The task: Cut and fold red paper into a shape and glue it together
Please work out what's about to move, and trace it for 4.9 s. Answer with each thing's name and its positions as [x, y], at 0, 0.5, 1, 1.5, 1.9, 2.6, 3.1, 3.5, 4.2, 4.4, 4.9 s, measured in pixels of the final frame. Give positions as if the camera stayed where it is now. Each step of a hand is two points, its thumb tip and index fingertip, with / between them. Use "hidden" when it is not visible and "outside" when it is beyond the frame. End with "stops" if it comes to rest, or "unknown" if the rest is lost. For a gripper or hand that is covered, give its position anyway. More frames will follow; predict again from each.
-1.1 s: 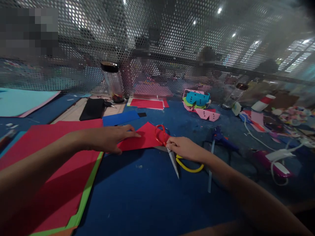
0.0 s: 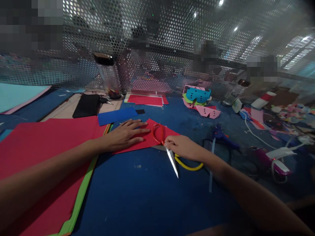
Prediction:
scissors with red and yellow handles: [167, 148] [167, 149] [165, 150] [164, 149] [163, 150] [161, 151] [162, 152] [158, 151] stops
left hand: [143, 140]/[150, 131] [143, 140]/[150, 131] [143, 140]/[150, 131] [143, 139]/[149, 129] [143, 139]/[148, 129] [144, 140]/[148, 129] [143, 139]/[148, 127] [143, 139]/[147, 127] [141, 137]/[147, 126] [138, 144]/[145, 126] [122, 153]/[140, 130]
right hand: [167, 143]/[168, 149] [167, 143]/[166, 150] [165, 145]/[166, 151] [162, 145]/[165, 152] [161, 145]/[163, 151] [159, 146]/[160, 152] [160, 146]/[161, 152] [157, 146]/[158, 151] stops

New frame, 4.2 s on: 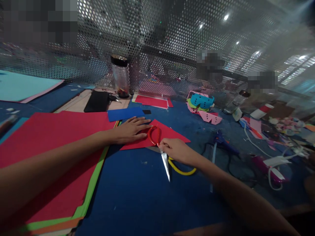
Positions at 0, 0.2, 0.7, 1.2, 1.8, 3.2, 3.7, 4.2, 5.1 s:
left hand: [147, 135]/[152, 126] [143, 142]/[151, 126] [128, 149]/[146, 129] [143, 137]/[149, 130] [136, 148]/[149, 131] [133, 148]/[148, 130] [133, 149]/[148, 130] [136, 145]/[148, 130] [146, 134]/[150, 128]

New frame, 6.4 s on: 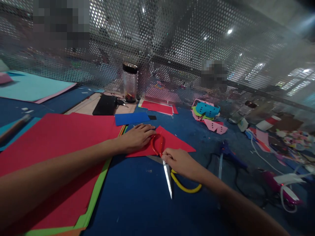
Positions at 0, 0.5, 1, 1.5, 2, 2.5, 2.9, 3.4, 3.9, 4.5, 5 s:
scissors with red and yellow handles: [165, 161] [164, 161] [165, 162] [164, 163] [164, 163] [169, 160] [174, 159] stops
folded red paper triangle: [159, 143] [160, 143] [160, 143] [160, 143] [160, 144] [162, 143] [167, 141] stops
left hand: [152, 137]/[156, 134] [151, 136]/[156, 133] [151, 137]/[156, 134] [151, 136]/[156, 133] [139, 149]/[136, 144] [130, 157]/[128, 155] [147, 146]/[147, 144] [145, 155]/[155, 144] [145, 158]/[155, 144] unknown
right hand: [163, 155]/[166, 162] [163, 155]/[164, 161] [163, 155]/[164, 163] [163, 156]/[164, 165] [164, 157]/[163, 163] [168, 155]/[169, 162] [173, 154]/[173, 160] [172, 153]/[173, 161] stops

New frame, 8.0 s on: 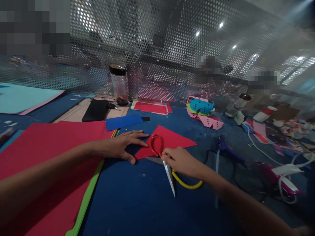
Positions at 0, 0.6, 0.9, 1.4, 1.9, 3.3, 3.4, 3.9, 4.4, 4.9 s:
left hand: [135, 163]/[148, 146] [135, 163]/[148, 146] [135, 163]/[148, 145] [135, 163]/[148, 146] [137, 160]/[149, 146] [137, 157]/[149, 146] [138, 157]/[149, 146] [139, 156]/[149, 145] [145, 151]/[150, 137] [146, 149]/[152, 133]

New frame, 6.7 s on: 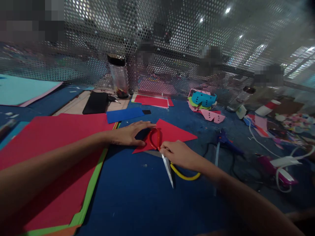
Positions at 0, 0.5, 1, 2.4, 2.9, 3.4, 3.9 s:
right hand: [162, 149]/[162, 155] [162, 149]/[162, 156] [161, 150]/[161, 157] [159, 150]/[159, 157] [159, 151]/[159, 157] [163, 150]/[164, 156] [166, 149]/[169, 156]

